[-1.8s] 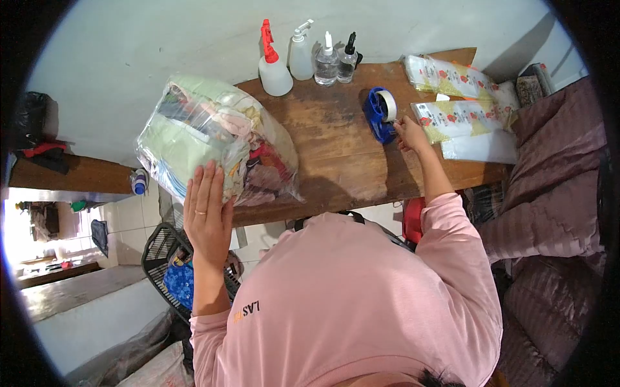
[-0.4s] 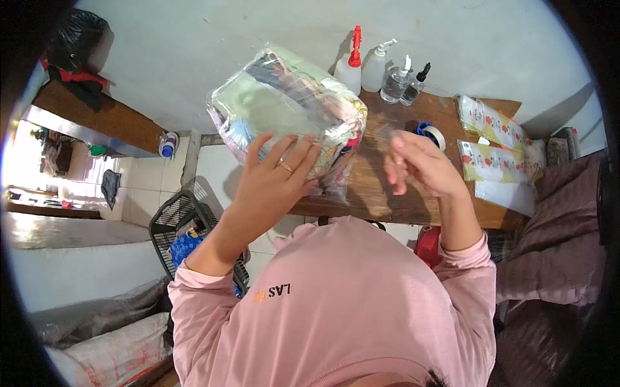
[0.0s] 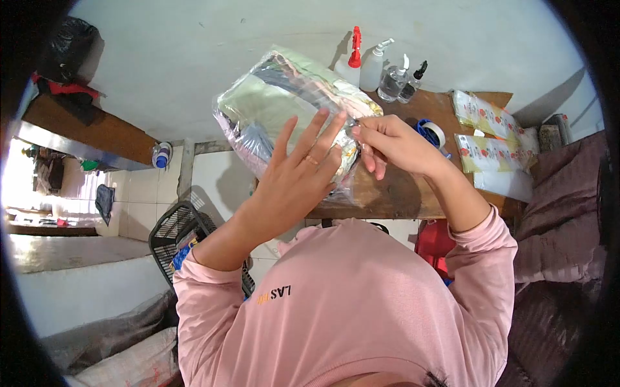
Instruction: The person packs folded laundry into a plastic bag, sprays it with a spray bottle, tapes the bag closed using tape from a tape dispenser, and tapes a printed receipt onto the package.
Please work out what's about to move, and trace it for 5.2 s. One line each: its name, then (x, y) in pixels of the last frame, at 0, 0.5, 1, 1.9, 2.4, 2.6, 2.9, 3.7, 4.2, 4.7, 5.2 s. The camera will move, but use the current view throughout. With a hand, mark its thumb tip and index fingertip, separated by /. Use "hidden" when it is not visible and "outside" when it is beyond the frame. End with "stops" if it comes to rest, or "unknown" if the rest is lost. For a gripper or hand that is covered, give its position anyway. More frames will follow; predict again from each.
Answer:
blue tape dispenser: (430, 135) (430, 135) (430, 135) (427, 143) (426, 145) (436, 142) (436, 142) (436, 142) (428, 144) stops
strip of clear tape: hidden hidden hidden (438, 182) (434, 188) (446, 178) (416, 163) hidden hidden hidden hidden
strip of clear tape: hidden hidden hidden hidden hidden hidden hidden hidden hidden (440, 183) (453, 182)
left hand: (330, 183)/(337, 152) (332, 183)/(335, 153) (433, 203)/(448, 182) (427, 172)/(423, 165) (429, 177)/(425, 180) (454, 163)/(448, 167) (406, 144)/(403, 144) (407, 189)/(405, 186) (433, 173)/(428, 165) (432, 176)/(425, 172) (457, 170)/(451, 175)
right hand: (352, 128)/(364, 152) (363, 157)/(381, 173) (440, 155)/(441, 156) (439, 195)/(437, 201) (438, 193)/(439, 199) (449, 190)/(446, 194) (414, 179)/(411, 179) (441, 155)/(442, 153) (438, 158)/(439, 162) (445, 191)/(441, 197) (457, 189)/(455, 195)

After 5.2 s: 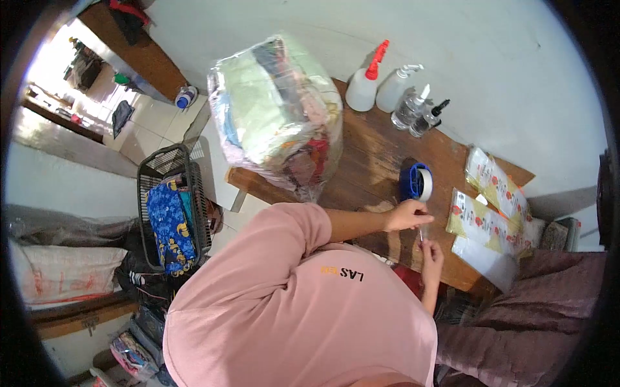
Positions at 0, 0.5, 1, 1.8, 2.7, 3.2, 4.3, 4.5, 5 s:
blue tape dispenser: (417, 182) (417, 182) (417, 182) (417, 182) (417, 182) (417, 182) (417, 182) (422, 190) (436, 194)
white printed receipt: (481, 199) (481, 199) (481, 199) (481, 199) (481, 196) (427, 196) (398, 210) (407, 218) (427, 222)
strip of clear tape: (422, 232) (277, 142) (218, 93) hidden hidden hidden hidden hidden hidden
left hand: (430, 221)/(422, 224) (255, 135)/(249, 141) (213, 101)/(213, 112) (147, 165)/(151, 164) (406, 189)/(413, 182) (432, 188)/(434, 186) (405, 207)/(405, 204) (413, 216)/(412, 212) (411, 218)/(411, 215)
right hand: (424, 241)/(420, 247) (297, 154)/(326, 153) (221, 87)/(248, 77) (468, 139)/(470, 145) (490, 196)/(492, 197) (434, 227)/(439, 218) (426, 221)/(427, 228) (424, 222)/(427, 228) (446, 225)/(465, 212)

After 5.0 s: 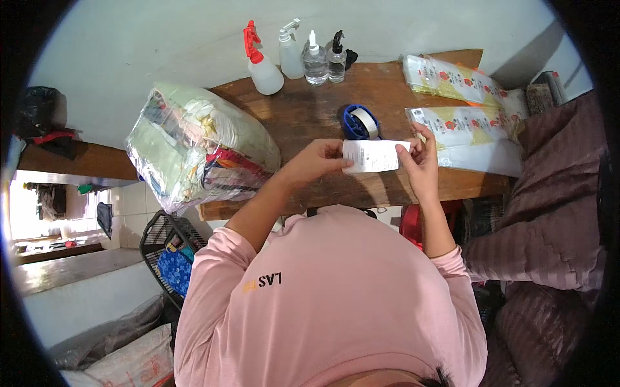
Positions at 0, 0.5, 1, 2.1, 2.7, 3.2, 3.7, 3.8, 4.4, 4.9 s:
blue tape dispenser: (360, 124) (360, 124) (360, 124) (360, 124) (364, 131) (368, 132) stops
white printed receipt: (375, 156) (359, 160) (361, 173) (350, 159) (342, 148) (342, 136) (344, 124) (345, 124) (246, 150) (159, 159)
left hand: (353, 162)/(353, 159) (351, 154)/(350, 149) (354, 159)/(355, 153) (344, 158)/(351, 158) (335, 144)/(342, 142) (334, 132)/(342, 129) (334, 121)/(340, 118) (335, 122)/(341, 118) (175, 175)/(180, 162) (140, 193)/(147, 191)
right hand: (396, 148)/(410, 124) (378, 158)/(377, 153) (364, 156)/(377, 123) (389, 133)/(393, 125) (378, 146)/(385, 145) (383, 161)/(390, 168) (370, 160)/(364, 168) (365, 157)/(361, 165) (273, 143)/(299, 142) (140, 149)/(150, 128)

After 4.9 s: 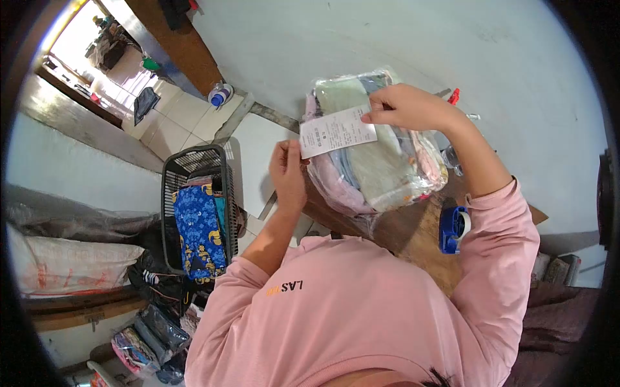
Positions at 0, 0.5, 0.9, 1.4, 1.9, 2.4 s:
clear plastic bag of folded laundry: (373, 150) (372, 148) (377, 145) (379, 144) (373, 156) (381, 162)
white printed receipt: (337, 132) (344, 134) (341, 137) (355, 115) hidden hidden
left hand: (293, 144)/(301, 148) (308, 146)/(304, 133) (284, 120)/(298, 118) (306, 119)/(327, 123) (343, 156)/(326, 138) (338, 156)/(330, 141)
right hand: (365, 120)/(393, 116) (361, 119)/(391, 112) (451, 169)/(467, 158) (408, 174)/(438, 159) (423, 156)/(419, 155) (462, 248)/(461, 249)

